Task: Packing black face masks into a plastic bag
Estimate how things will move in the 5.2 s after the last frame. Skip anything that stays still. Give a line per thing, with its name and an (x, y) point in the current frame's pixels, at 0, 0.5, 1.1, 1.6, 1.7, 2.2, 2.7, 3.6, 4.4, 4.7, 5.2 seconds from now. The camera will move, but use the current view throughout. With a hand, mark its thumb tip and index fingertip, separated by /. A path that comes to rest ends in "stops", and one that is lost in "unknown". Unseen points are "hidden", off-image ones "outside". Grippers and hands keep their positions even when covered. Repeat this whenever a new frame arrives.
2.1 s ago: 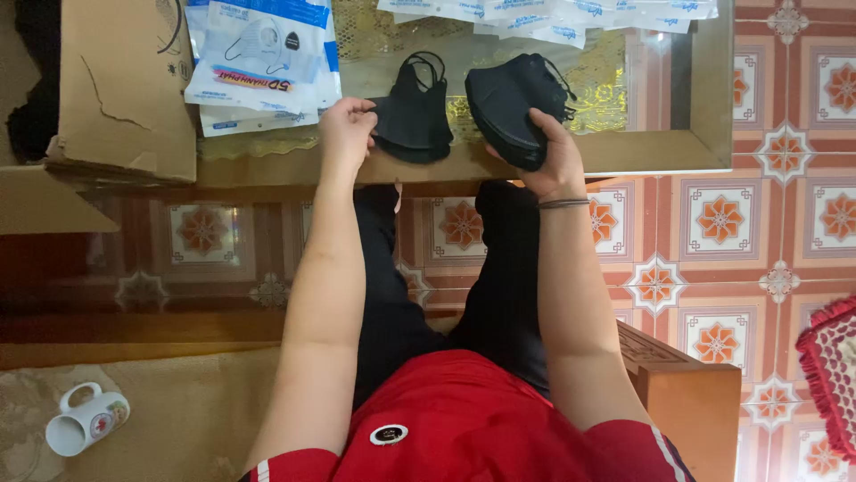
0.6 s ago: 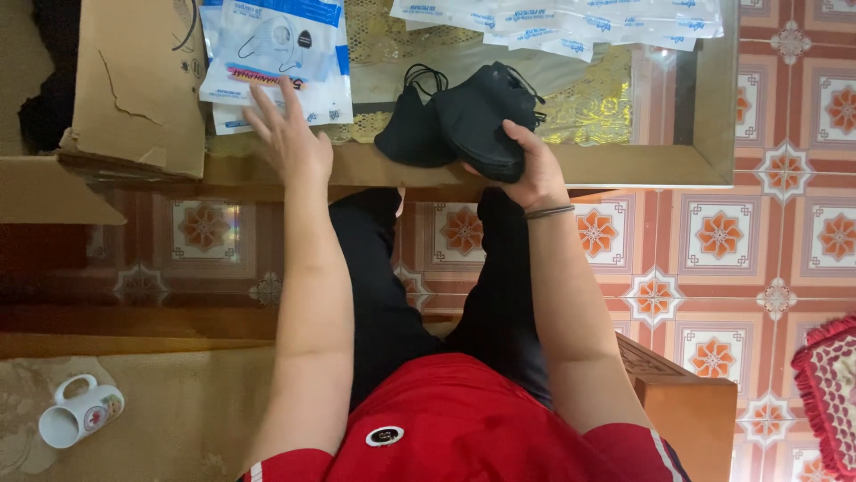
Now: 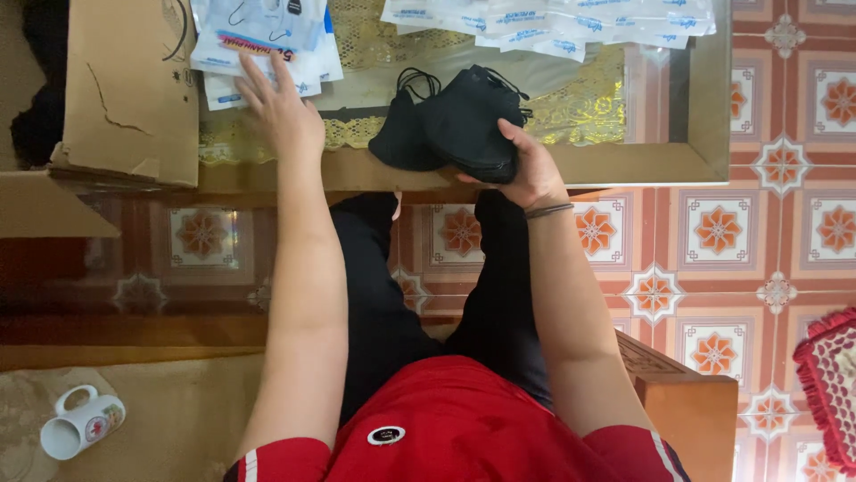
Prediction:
stack of black face masks: (472, 120) (464, 123) (466, 125) (476, 130) (482, 127) (508, 113) (473, 125) (516, 113) (472, 128) stops
black face mask: hidden hidden (458, 122) (449, 120) (441, 120) (416, 128) (414, 144) hidden hidden hidden hidden
black face mask: hidden hidden hidden hidden hidden hidden hidden (413, 115) (418, 144) hidden hidden
left hand: (300, 103)/(269, 48) (428, 124)/(407, 99) (424, 125)/(421, 111) (405, 119)/(405, 116) (402, 118)/(404, 106) (376, 133)/(381, 120) (402, 111)/(401, 110) (375, 126)/(372, 117) (408, 118)/(408, 103) (423, 134)/(415, 114) (422, 132)/(412, 102)
right hand: (499, 123)/(483, 118) (484, 126)/(470, 121) (487, 126)/(476, 121) (489, 125)/(479, 122) (488, 128)/(482, 125) (526, 114)/(518, 119) (492, 127)/(488, 123) (540, 111)/(526, 119) (484, 129)/(481, 124) (480, 131)/(477, 126) (477, 131)/(476, 124)

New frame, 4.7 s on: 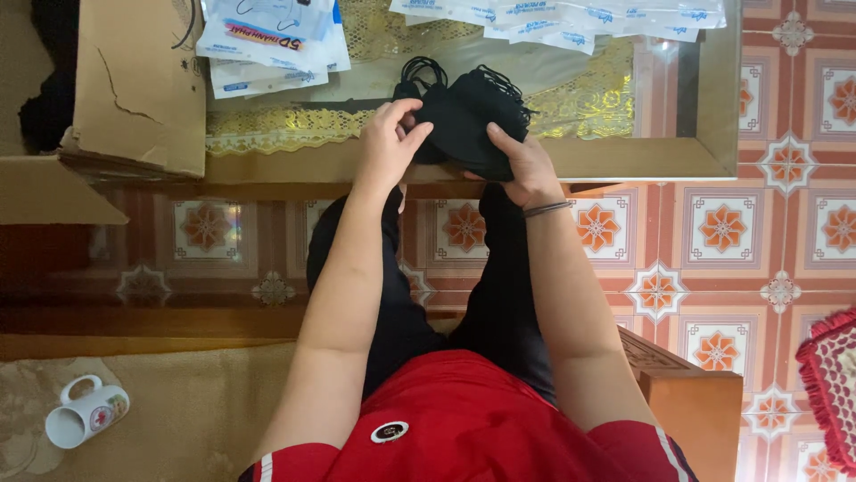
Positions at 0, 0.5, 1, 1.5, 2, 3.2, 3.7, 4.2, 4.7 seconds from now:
stack of black face masks: (472, 122) (473, 122) (477, 123) (497, 123) (508, 111) (488, 128) (513, 108) (487, 116) (474, 125)
black face mask: hidden hidden (465, 119) (439, 99) (418, 120) hidden hidden hidden hidden
black face mask: hidden hidden hidden hidden hidden (451, 126) (417, 116) (412, 124) hidden
left hand: (429, 126)/(420, 106) (427, 125)/(417, 94) (433, 129)/(428, 111) (399, 104)/(394, 98) (377, 131)/(382, 113) (414, 125)/(414, 116) (383, 116)/(383, 106) (378, 107)/(374, 100) (426, 119)/(416, 100)
right hand: (486, 123)/(483, 119) (483, 124)/(482, 117) (480, 125)/(481, 122) (497, 124)/(493, 118) (520, 112)/(518, 115) (487, 124)/(488, 118) (530, 105)/(522, 112) (505, 119)/(499, 116) (482, 128)/(480, 120)

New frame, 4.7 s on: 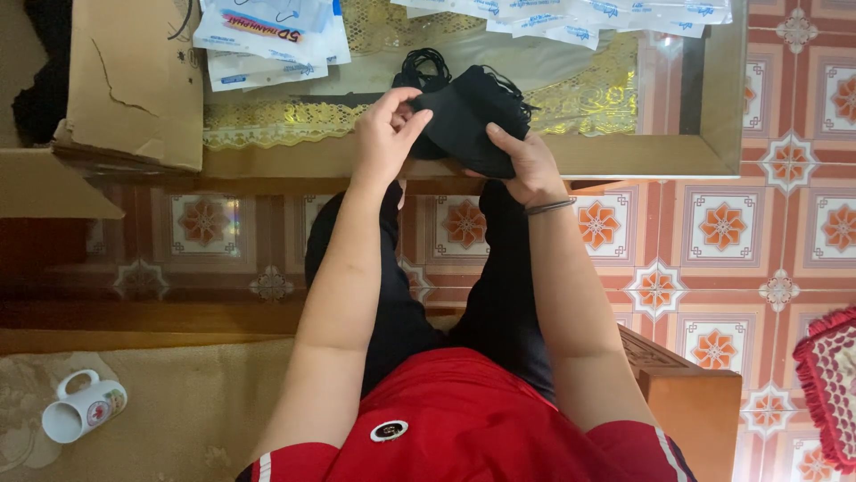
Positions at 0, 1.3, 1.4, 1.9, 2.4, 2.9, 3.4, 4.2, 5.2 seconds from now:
stack of black face masks: (476, 120) (487, 114) (482, 117) (478, 121) (505, 113) (506, 110) (476, 120) (485, 129) (489, 118)
black face mask: (460, 115) (418, 118) (418, 118) hidden hidden hidden hidden hidden hidden
black face mask: hidden hidden hidden (462, 117) (419, 73) (417, 114) hidden hidden hidden
black face mask: hidden hidden hidden hidden hidden hidden hidden (451, 117) (418, 90)
left hand: (428, 114)/(418, 95) (389, 106)/(386, 90) (409, 104)/(405, 85) (428, 119)/(425, 108) (378, 91)/(378, 85) (378, 121)/(380, 108) (428, 111)/(417, 81) (411, 109)/(411, 103) (390, 127)/(386, 107)
right hand: (485, 124)/(483, 116) (510, 113)/(498, 107) (500, 116)/(489, 108) (491, 122)/(484, 117) (521, 107)/(515, 112) (528, 102)/(516, 108) (495, 117)/(484, 111) (490, 120)/(484, 112) (502, 117)/(509, 108)

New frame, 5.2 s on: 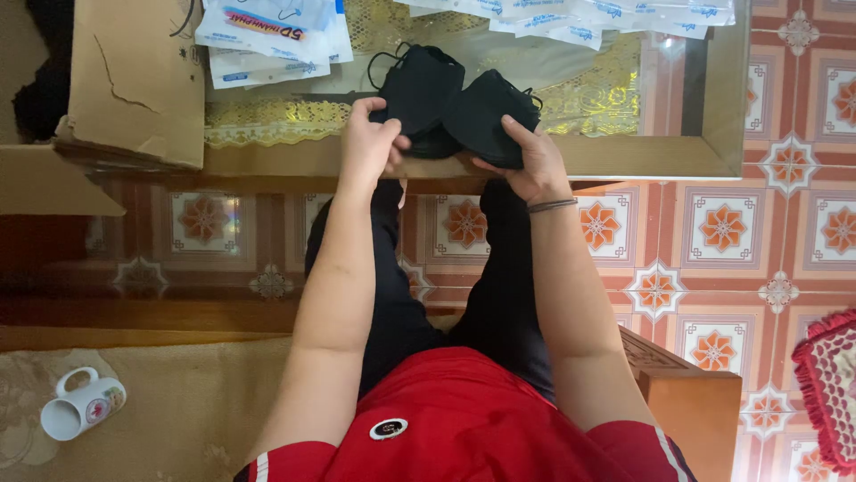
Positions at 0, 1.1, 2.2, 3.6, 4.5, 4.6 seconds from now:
stack of black face masks: (491, 118) (520, 105) (475, 114) (504, 104) (474, 117) (475, 120)
black face mask: hidden hidden hidden (421, 110) (417, 78) (417, 78)
left hand: (392, 126)/(388, 106) (401, 126)/(412, 116) (424, 117)/(405, 72) (378, 122)/(381, 104) (432, 118)/(423, 94) (432, 119)/(423, 102)
right hand: (505, 117)/(511, 108) (538, 108)/(539, 102) (501, 113)/(490, 100) (524, 102)/(524, 101) (489, 113)/(482, 108) (487, 114)/(482, 110)

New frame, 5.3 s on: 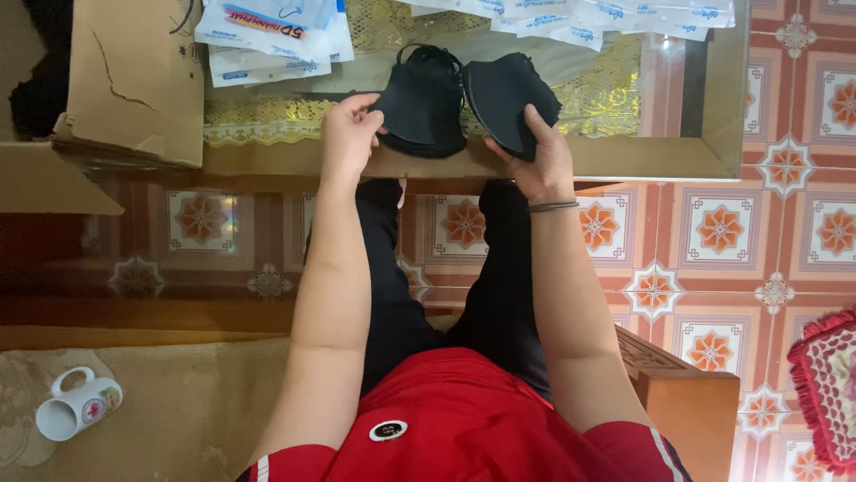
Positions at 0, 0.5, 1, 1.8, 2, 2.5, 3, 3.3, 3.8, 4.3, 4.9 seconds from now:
stack of black face masks: (510, 103) (487, 110) (467, 119) (499, 108) (514, 99) (483, 106) (456, 122) (477, 108) (473, 111) (482, 117) (483, 118)
black face mask: hidden hidden hidden (433, 80) (422, 112) (421, 92) stops
left hand: (378, 115)/(378, 100) (381, 110)/(373, 95) (435, 117)/(422, 92) (385, 87)/(383, 82) (381, 108)/(386, 97) (411, 131)/(375, 76) (424, 155)/(386, 76) (422, 143)/(388, 70) (434, 117)/(422, 86) (420, 114)/(420, 109) (427, 110)/(426, 104)
right hand: (528, 105)/(530, 105) (510, 106)/(506, 105) (486, 116)/(478, 113) (508, 113)/(515, 104) (534, 106)/(536, 99) (507, 113)/(506, 101) (476, 127)/(469, 116) (502, 115)/(498, 103) (494, 118)/(493, 103) stops

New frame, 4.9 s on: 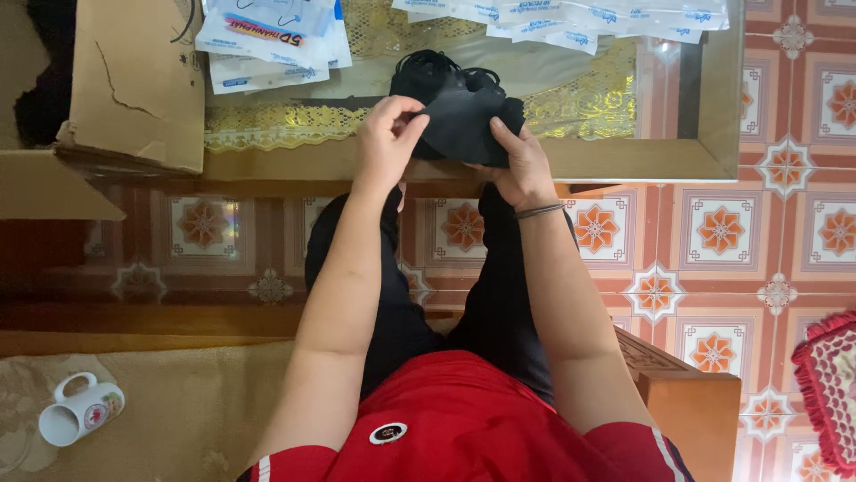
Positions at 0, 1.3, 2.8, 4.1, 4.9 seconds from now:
black face mask: (457, 120) (418, 121) hidden hidden hidden
black face mask: hidden hidden (444, 119) (432, 97) (432, 97)
left hand: (424, 115)/(423, 109) (432, 156)/(413, 84) (403, 113)/(406, 106) (432, 112)/(423, 69) (451, 119)/(433, 93)
right hand: (489, 117)/(490, 110) (499, 121)/(501, 105) (504, 116)/(505, 115) (517, 117)/(509, 107) (517, 106)/(498, 107)

